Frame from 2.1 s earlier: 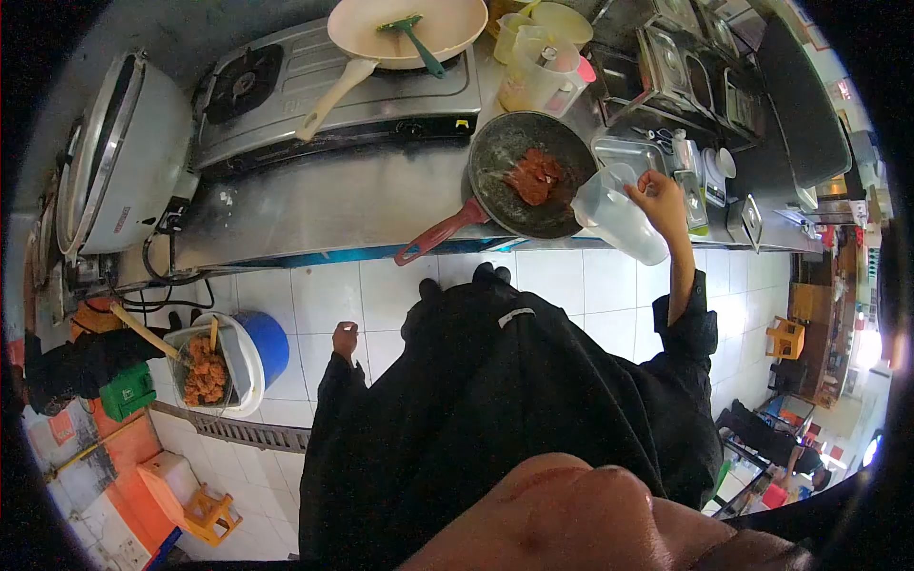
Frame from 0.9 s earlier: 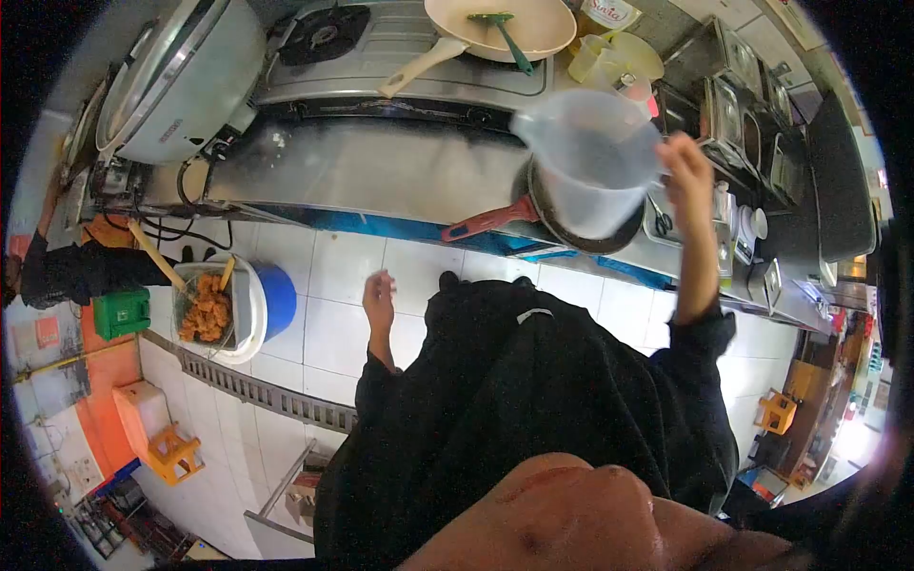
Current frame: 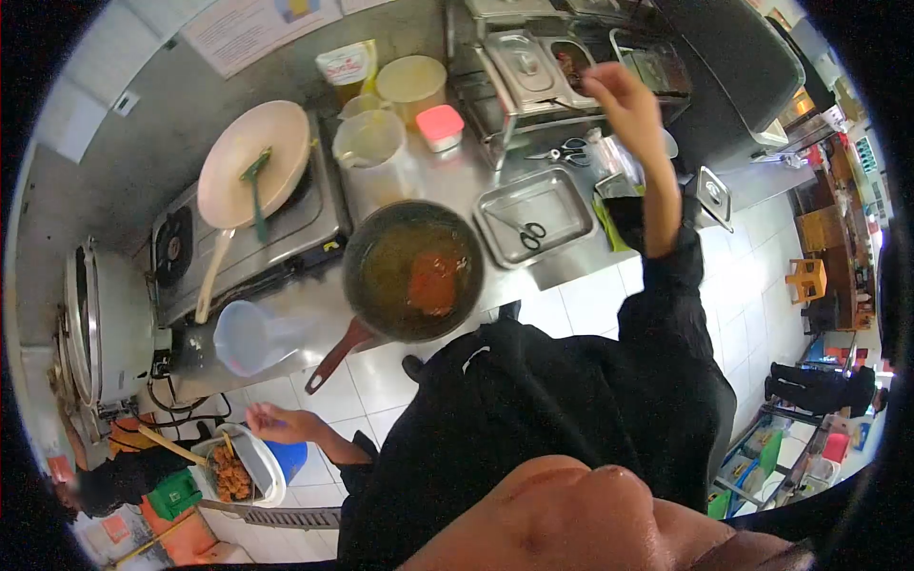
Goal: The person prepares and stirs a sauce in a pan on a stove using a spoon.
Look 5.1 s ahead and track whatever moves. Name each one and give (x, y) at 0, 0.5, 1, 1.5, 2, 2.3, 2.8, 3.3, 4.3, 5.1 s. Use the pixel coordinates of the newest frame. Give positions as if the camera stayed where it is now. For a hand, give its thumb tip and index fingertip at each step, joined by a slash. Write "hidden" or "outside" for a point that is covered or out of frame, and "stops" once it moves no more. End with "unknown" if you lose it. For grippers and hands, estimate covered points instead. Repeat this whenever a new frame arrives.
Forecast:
steel container lid: (615, 191) (619, 210) (642, 194) (608, 43) (578, 63) stops
steel container lid: (523, 64) (523, 64) (523, 64) (523, 64) (523, 64) (523, 69) (552, 219) (537, 229) stops
small black ladle spoon: hidden hidden hidden hidden hidden hidden (551, 104) (539, 97) (561, 95) (568, 86)
left hand: (261, 402)/(247, 407) (387, 261)/(364, 262) (506, 136)/(497, 123) (463, 223)/(450, 218) (416, 308)/(406, 306) (411, 322)/(401, 320) (415, 278)/(407, 275) (555, 232)/(551, 222) (447, 283)/(441, 277) (523, 218)/(519, 211)
right hand: (588, 83)/(587, 75) (649, 224)/(654, 224) (675, 198)/(673, 201) (619, 68)/(613, 56) (542, 63)/(542, 59) (519, 65)/(522, 58) (566, 211)/(547, 205) (560, 101)/(562, 96) (594, 117)/(579, 97) (595, 119)/(595, 113)

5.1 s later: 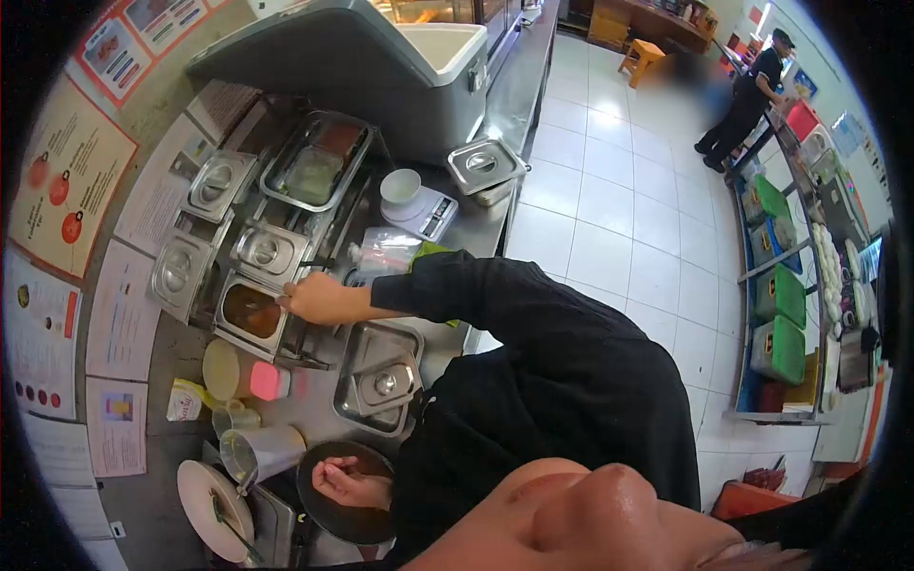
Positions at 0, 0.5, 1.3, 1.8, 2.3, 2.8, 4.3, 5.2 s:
small black ladle spoon: (267, 304) (256, 307) (374, 489) (365, 498) (375, 498) hidden (348, 494) (363, 505)
left hand: (323, 470)/(320, 463) (342, 568)/(336, 569) (378, 561)/(368, 556) (382, 562)/(381, 567) (380, 563)/(378, 565) (380, 555)/(377, 557) stops
right hand: (299, 311)/(296, 304) (297, 309)/(287, 307) (396, 506)/(399, 503) (383, 518)/(383, 515) (392, 525)/(395, 522) (395, 537)/(398, 534) (353, 498)/(351, 495) (378, 517)/(370, 511)

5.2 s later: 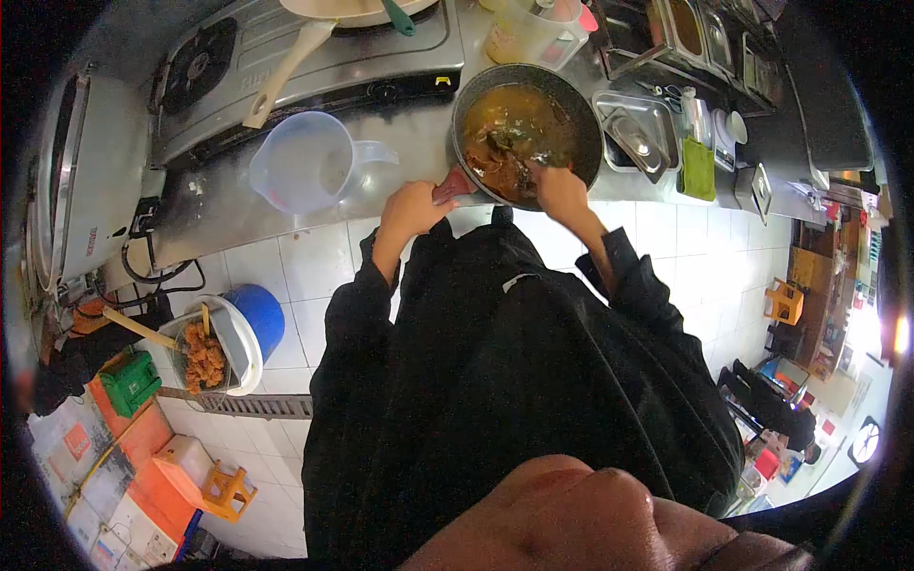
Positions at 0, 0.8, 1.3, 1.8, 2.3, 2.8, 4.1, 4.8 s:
small black ladle spoon: (517, 156) (491, 152) (477, 142) (497, 157) (495, 161) (509, 162) (490, 140) (476, 120)
left hand: (454, 205)/(434, 199) (455, 207)/(433, 205) (468, 212)/(447, 208) (468, 212)/(447, 209) (467, 212)/(447, 206) (466, 211)/(449, 201) (467, 216)/(449, 206) (469, 221)/(450, 206)
right hand: (540, 180)/(531, 168) (524, 177)/(529, 174) (496, 175)/(496, 172) (537, 172)/(526, 162) (518, 169)/(505, 163) (533, 175)/(519, 163) (519, 158)/(498, 140) (492, 140)/(485, 132)

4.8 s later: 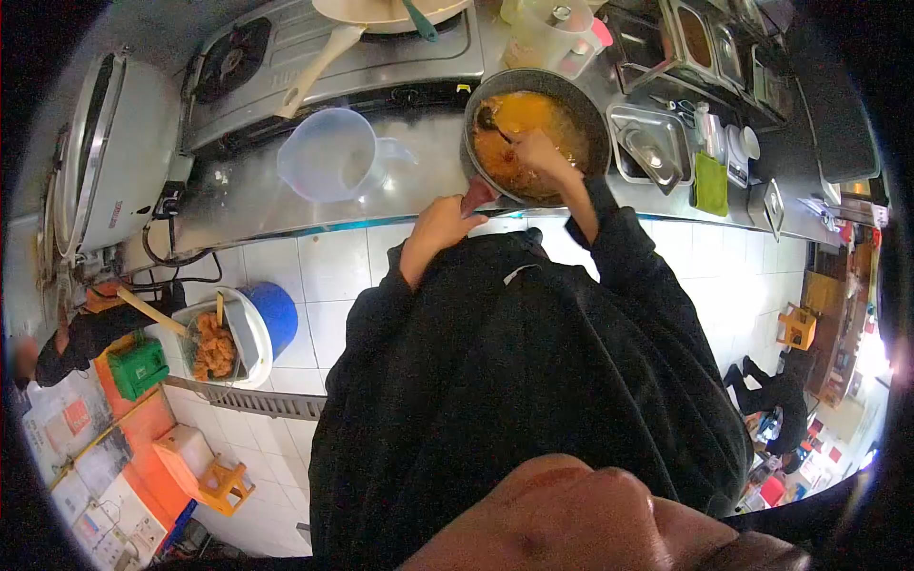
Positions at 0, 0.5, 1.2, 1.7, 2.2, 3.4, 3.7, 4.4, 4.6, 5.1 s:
small black ladle spoon: (494, 127) (511, 123) (509, 129) (491, 125) (508, 113) (508, 121) (488, 122) (510, 109) (491, 121) (494, 127)
right hand: (508, 147)/(502, 139) (531, 142)/(520, 133) (527, 147)/(523, 141) (501, 150)/(498, 145) (520, 135)/(513, 124) (525, 130)/(522, 136) (489, 141)/(487, 141) (510, 127)/(507, 121) (501, 145)/(491, 136) (511, 141)/(500, 140)

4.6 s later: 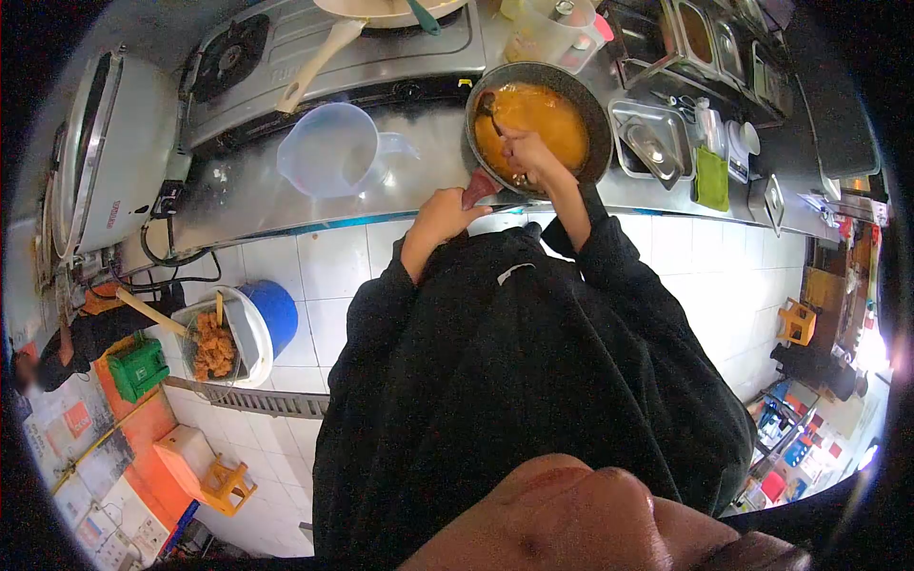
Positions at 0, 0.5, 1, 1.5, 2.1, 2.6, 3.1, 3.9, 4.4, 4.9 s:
small black ladle spoon: (493, 116) (497, 121) (495, 117) (492, 120) (552, 111) (532, 169) (554, 106) (518, 174) (515, 175) (528, 168)
right hand: (503, 140)/(493, 131) (514, 136)/(502, 135) (511, 139)/(496, 131) (508, 143)/(499, 137) (577, 132)/(581, 136) (570, 193)/(571, 192) (582, 136)/(585, 140) (538, 202)/(540, 198) (538, 190)/(536, 186) (546, 179)/(537, 169)

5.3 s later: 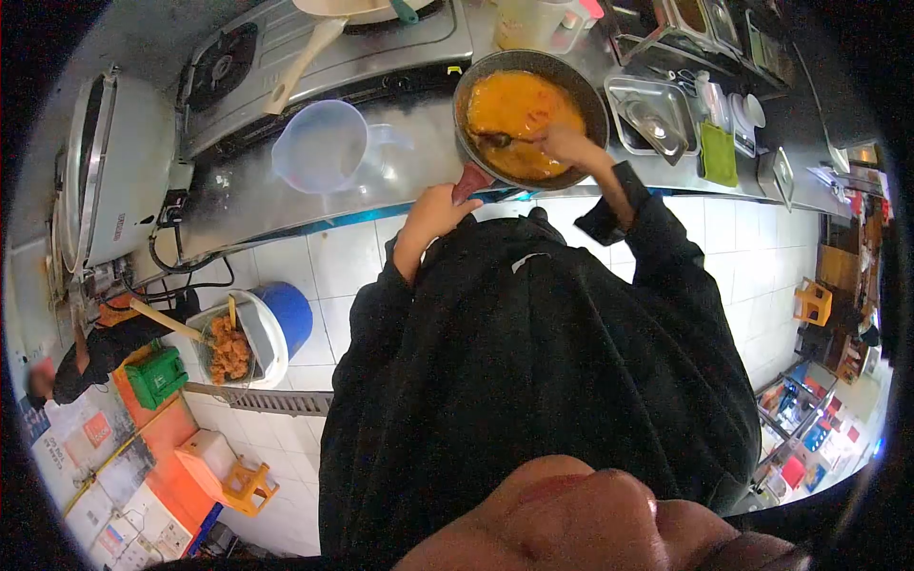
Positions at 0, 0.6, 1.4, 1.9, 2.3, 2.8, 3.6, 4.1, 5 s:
small black ladle spoon: (510, 140) (484, 135) (513, 103) (489, 140) (494, 141) (536, 104) (494, 147) (487, 137) (482, 129)
right hand: (537, 147)/(534, 140) (504, 155)/(496, 147) (538, 117)/(531, 107) (510, 159)/(506, 154) (522, 151)/(516, 152) (548, 117)/(542, 109) (515, 159)/(507, 152) (502, 152)/(507, 151) (508, 149)/(496, 140)

